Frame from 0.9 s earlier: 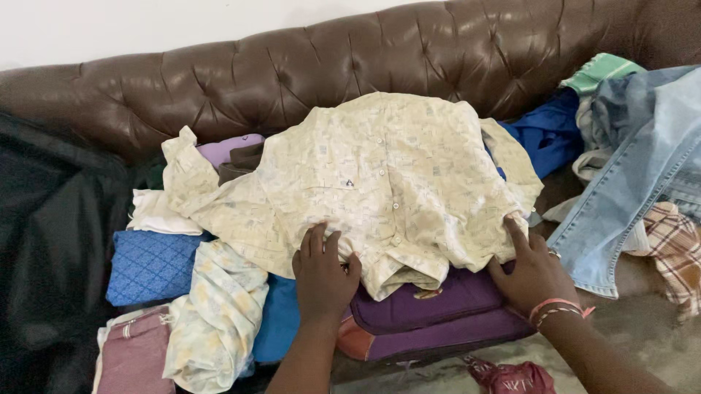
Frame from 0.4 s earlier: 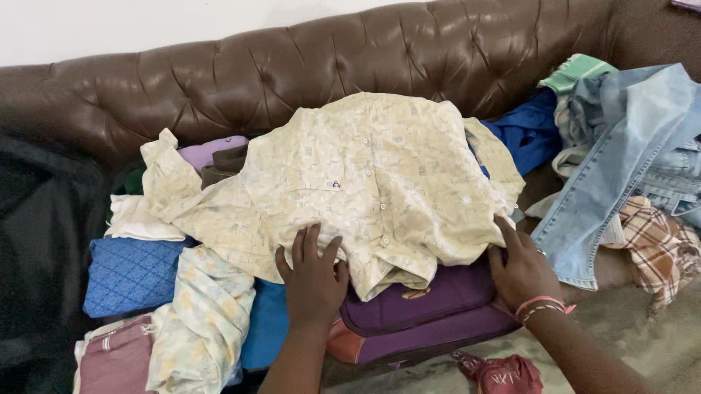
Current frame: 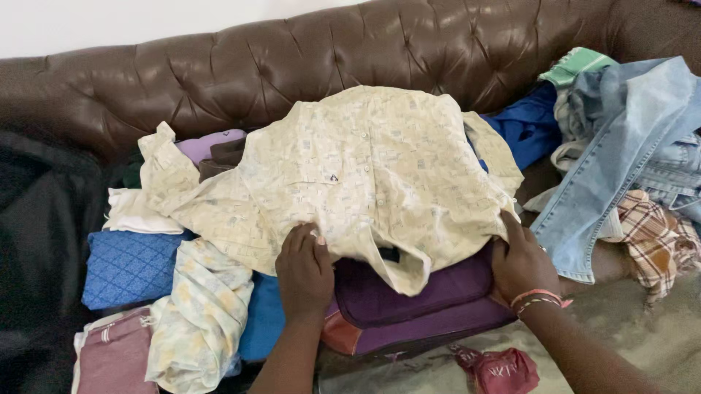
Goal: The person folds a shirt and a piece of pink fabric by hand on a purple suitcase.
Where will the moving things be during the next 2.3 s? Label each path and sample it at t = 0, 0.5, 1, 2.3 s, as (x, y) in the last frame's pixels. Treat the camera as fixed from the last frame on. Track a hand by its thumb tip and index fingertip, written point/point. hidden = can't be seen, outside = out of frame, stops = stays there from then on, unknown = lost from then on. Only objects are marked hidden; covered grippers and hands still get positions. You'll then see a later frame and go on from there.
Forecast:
left hand: (319, 239)/(315, 234) (352, 255)/(325, 215) (347, 250)/(321, 227) (341, 259)/(321, 224)
right hand: (496, 240)/(505, 211) (489, 244)/(502, 212) (496, 242)/(511, 202) (575, 181)/(568, 168)

